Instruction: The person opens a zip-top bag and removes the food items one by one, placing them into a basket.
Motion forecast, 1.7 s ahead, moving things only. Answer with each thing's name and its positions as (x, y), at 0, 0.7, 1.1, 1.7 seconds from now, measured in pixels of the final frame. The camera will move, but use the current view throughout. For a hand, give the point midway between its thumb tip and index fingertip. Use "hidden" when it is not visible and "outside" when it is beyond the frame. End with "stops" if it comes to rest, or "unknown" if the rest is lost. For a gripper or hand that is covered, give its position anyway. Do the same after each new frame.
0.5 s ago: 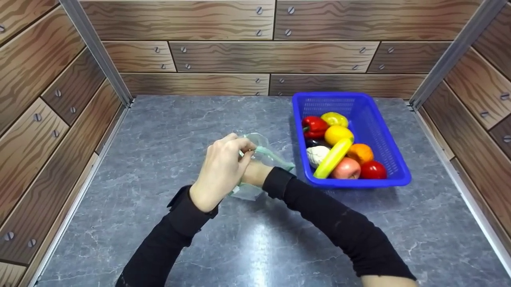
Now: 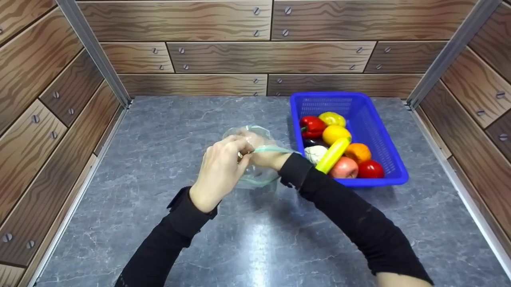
yellow lemon: hidden (272, 175) (318, 141) hidden
left hand: (258, 159) (250, 159) (247, 162) unknown
right hand: (244, 156) (268, 181) (313, 149) unknown

